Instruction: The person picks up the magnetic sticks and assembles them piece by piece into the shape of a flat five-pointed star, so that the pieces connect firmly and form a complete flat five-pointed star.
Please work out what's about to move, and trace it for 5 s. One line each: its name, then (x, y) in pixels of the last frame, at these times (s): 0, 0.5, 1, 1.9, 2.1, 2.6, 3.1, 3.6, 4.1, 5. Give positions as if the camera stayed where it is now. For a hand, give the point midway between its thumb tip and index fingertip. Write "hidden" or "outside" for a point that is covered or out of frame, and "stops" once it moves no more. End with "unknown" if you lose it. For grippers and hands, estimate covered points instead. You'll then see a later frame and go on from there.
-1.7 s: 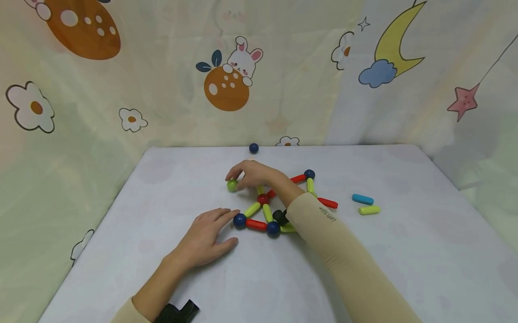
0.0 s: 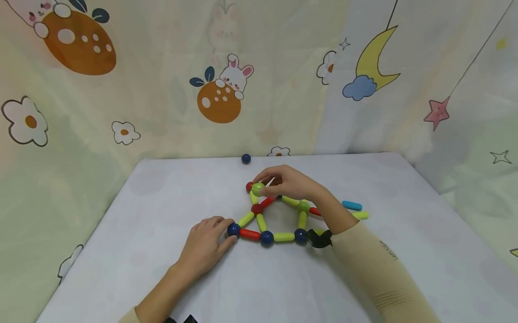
green magnetic ball: (258, 189) (296, 193) (322, 201) (335, 220) (335, 220) (334, 223) (332, 226) (331, 223) (329, 219) (328, 215)
left hand: (237, 232) (237, 233) (238, 232) (253, 230) (265, 232) (268, 232) (269, 232) (269, 232) (269, 230) (270, 227)
right hand: (259, 189) (298, 194) (325, 202) (335, 219) (334, 219) (331, 228) (327, 227) (327, 225) (327, 220) (329, 217)

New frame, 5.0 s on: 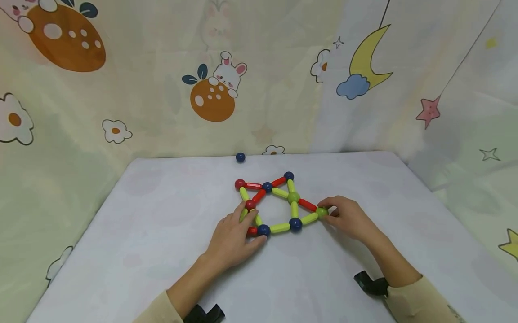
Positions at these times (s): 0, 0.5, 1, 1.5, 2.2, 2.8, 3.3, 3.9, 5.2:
green magnetic ball: (322, 214) (316, 203) (307, 188) (300, 176) (285, 170) stops
light blue magnetic stick: (346, 203) (346, 203) (346, 203) (346, 203) (346, 203) (346, 203) (346, 203) (345, 198) (310, 190)
left hand: (264, 226) (262, 228) (263, 232) (266, 237) (273, 230) (271, 229) stops
right hand: (323, 215) (316, 204) (308, 188) (295, 178) (282, 171) (311, 178) (334, 190) (344, 200) (309, 192)

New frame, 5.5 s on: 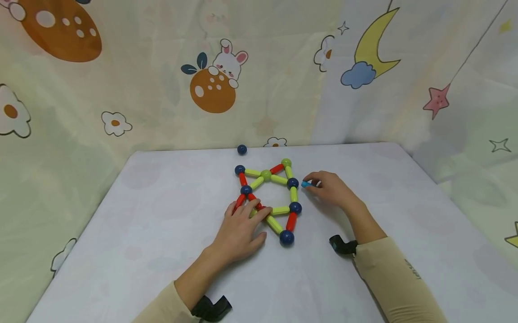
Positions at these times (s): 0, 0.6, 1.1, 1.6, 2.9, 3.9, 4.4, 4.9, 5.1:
lime green magnetic stick: (357, 205) (357, 205) (357, 205) hidden (344, 197) (315, 198) (310, 202) stops
right hand: (308, 186) (304, 187) (304, 188) (321, 186) (345, 201) (317, 201) (310, 204) stops

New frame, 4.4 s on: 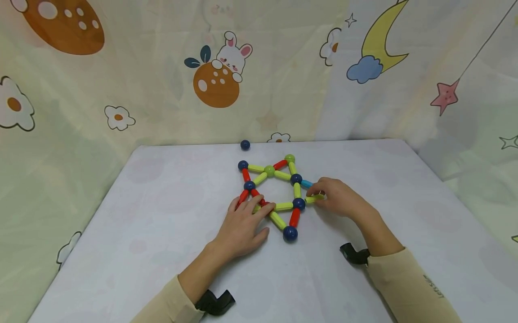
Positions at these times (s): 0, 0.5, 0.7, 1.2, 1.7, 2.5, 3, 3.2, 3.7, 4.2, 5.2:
right hand: (314, 201) (313, 202) (313, 202) (313, 201) (310, 193) (287, 159) (271, 149) (264, 146) (257, 145) (245, 146) (245, 142)

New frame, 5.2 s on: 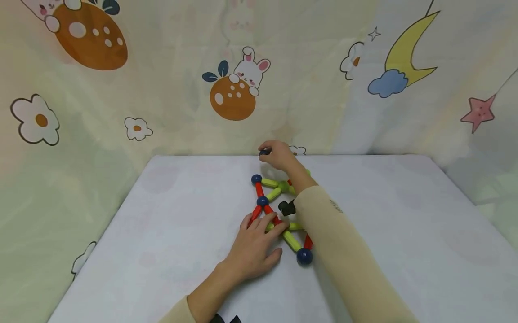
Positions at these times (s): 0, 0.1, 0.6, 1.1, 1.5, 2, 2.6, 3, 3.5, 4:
dark blue magnetic ball: (265, 153) (265, 154) (278, 160) (292, 164) (306, 172) (324, 184) (342, 197) (345, 211) (342, 212) (343, 206)
right hand: (260, 154) (262, 155) (274, 160) (287, 164) (302, 171) (322, 183) (340, 196) (344, 210) (341, 214) (341, 208)

